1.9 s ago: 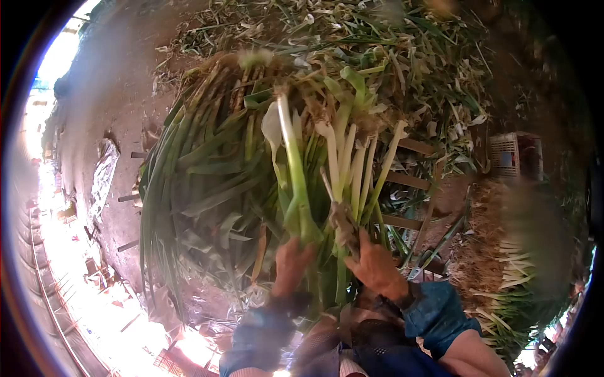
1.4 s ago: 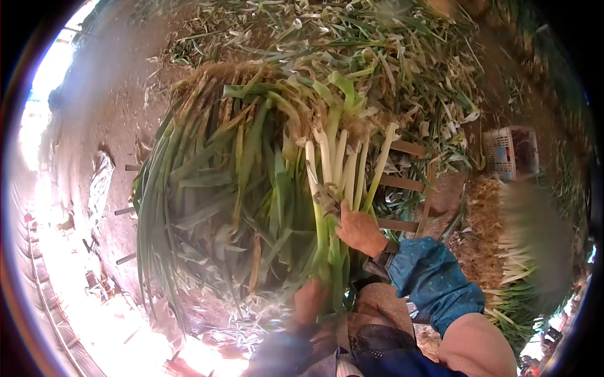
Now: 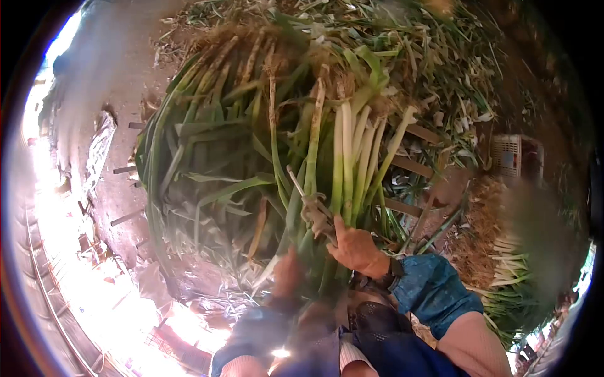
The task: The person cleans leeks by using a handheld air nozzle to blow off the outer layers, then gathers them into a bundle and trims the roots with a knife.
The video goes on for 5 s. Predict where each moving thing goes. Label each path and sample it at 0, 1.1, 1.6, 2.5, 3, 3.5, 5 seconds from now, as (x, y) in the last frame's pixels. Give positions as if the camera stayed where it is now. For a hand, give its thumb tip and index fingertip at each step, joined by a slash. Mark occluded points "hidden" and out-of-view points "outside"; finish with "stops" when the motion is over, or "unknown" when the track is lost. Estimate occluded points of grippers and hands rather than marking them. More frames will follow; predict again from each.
air nozzle with metal tip: (314, 212) (336, 195) (329, 183) (348, 181) (328, 198) (314, 233) (337, 157)
leek: (310, 174) (321, 152) (318, 178) (337, 183) (337, 183) (337, 183) hidden
leek: (276, 156) (276, 156) (276, 156) (276, 156) (299, 179) (294, 185) (331, 175)
left hand: (303, 262)/(292, 247) (321, 181)/(311, 178) (306, 218)/(296, 201) (280, 153)/(277, 153) (298, 184)/(296, 181) (293, 195)/(282, 189) (329, 202)/(325, 193)
right hand: (329, 244)/(338, 215) (346, 225)/(356, 203) (343, 213)/(352, 193) (353, 213)/(365, 191) (336, 233)/(348, 209) (325, 266)/(337, 242) (344, 184)/(354, 171)

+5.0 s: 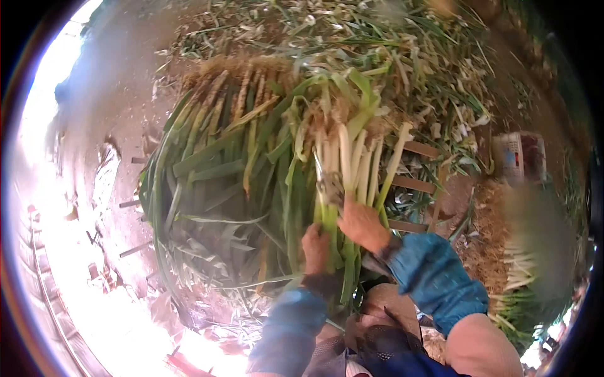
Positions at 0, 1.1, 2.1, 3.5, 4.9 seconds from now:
air nozzle with metal tip: (332, 188) (278, 237) (317, 232) (304, 204) (307, 241)
leek: hidden (219, 189) (269, 190) (287, 239) (322, 214)
leek: hidden hidden hidden (263, 175) (267, 190)
left hand: (328, 233)/(324, 224) (283, 259)/(277, 251) (261, 199)/(259, 201) (299, 255)/(303, 249) (265, 201)/(266, 199)
right hand: (341, 216)/(350, 201) (301, 269)/(304, 238) (336, 262)/(342, 232) (321, 236)/(329, 207) (326, 267)/(329, 237)

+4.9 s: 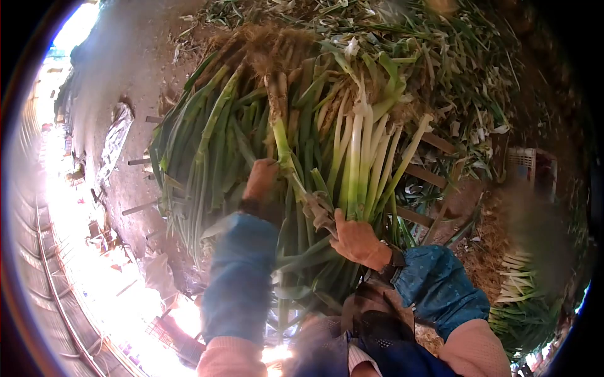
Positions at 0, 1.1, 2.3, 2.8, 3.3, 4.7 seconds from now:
air nozzle with metal tip: (318, 210) (310, 190) (306, 159) (299, 180) (309, 152) (366, 186)
leek: (284, 156) (288, 171) (288, 203) (284, 197) (302, 209) (364, 162)
left hand: (280, 167)/(282, 165) (303, 197)/(292, 191) (306, 231)/(287, 213) (307, 226)/(288, 210) (318, 238)/(299, 223) (297, 191)/(293, 184)
right hand: (333, 239)/(340, 210) (321, 225)/(332, 195) (312, 192)/(325, 164) (314, 207)/(322, 182) (314, 178)/(329, 155) (367, 216)/(382, 197)

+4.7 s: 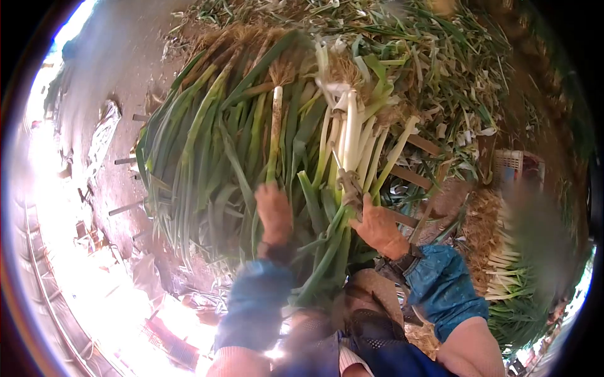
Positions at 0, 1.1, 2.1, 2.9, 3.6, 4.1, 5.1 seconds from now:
air nozzle with metal tip: (350, 188) (304, 174) (322, 160) (374, 148) (341, 191) (297, 207) (286, 192)
leek: (273, 165) (281, 175) (302, 166) (351, 162) stops
leek: hidden hidden hidden (206, 108) (209, 125) (267, 161) (260, 189)
left hand: (282, 192)/(278, 186) (288, 204)/(279, 193) (303, 195)/(297, 187) (349, 191)/(344, 184) (211, 152)/(203, 145) (287, 204)/(276, 202) (288, 236)/(274, 217)
right hand: (351, 218)/(366, 200) (312, 208)/(326, 181) (330, 192)/(339, 177) (367, 169)/(383, 156) (343, 226)/(358, 205) (308, 240)/(322, 209) (302, 224)/(310, 195)

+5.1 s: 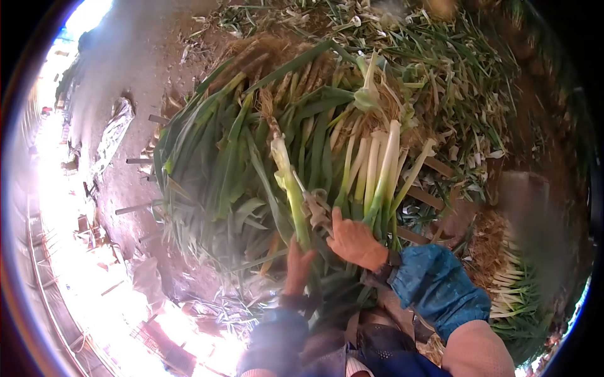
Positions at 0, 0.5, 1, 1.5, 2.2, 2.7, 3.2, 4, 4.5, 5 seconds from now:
air nozzle with metal tip: (317, 207) (300, 177) (378, 177) (358, 203) (337, 215) (341, 241) (326, 248) (316, 220) (305, 212) (300, 184)
leek: (295, 203) (288, 203) (365, 205) (353, 199) stops
leek: hidden hidden (232, 145) (232, 145) (279, 175) (307, 196) (299, 197) (294, 205) (292, 215) (292, 217)
left hand: (314, 250)/(300, 231) (308, 259)/(301, 240) (358, 251)/(349, 232) (234, 186)/(226, 178) (291, 190)/(283, 189) (314, 214)/(314, 214) (306, 214)/(295, 210) (302, 221)/(291, 214) (303, 247)/(299, 235) (303, 249)/(302, 239)
right hand: (332, 239)/(340, 211) (312, 203)/(322, 176) (376, 207)/(391, 187) (362, 235)/(376, 212) (348, 245)/(359, 222) (350, 273)/(363, 243) (338, 281)/(349, 254) (325, 252)/(337, 228) (321, 241)/(328, 222) (309, 214)/(320, 194)

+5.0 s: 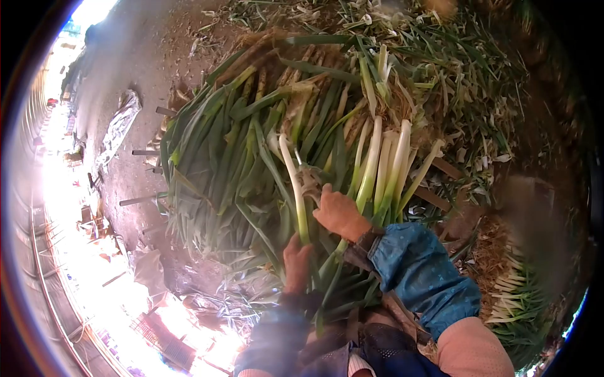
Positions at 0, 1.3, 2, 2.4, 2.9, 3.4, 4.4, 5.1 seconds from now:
air nozzle with metal tip: (310, 180) (315, 211) (324, 236) (323, 237) (308, 229) (317, 228) (360, 205) (372, 196)
leek: (301, 212) (366, 191) (366, 191) (366, 191) (366, 191) (366, 191) hidden hidden
leek: hidden (278, 164) (288, 192) (283, 196) (279, 196) (285, 195) (342, 167) (351, 184)
left hand: (310, 246)/(309, 235) (293, 213)/(286, 209) (324, 258)/(318, 254) (302, 225)/(293, 223) (287, 226)/(285, 223) (297, 223)/(288, 222) (342, 206)/(335, 186) (275, 125)/(269, 115)
right hand: (318, 210)/(330, 190) (327, 248)/(340, 217) (342, 266)/(347, 242) (343, 267)/(349, 246) (327, 255)/(331, 232) (333, 260)/(341, 233) (369, 242)/(382, 214) (374, 230)/(387, 211)

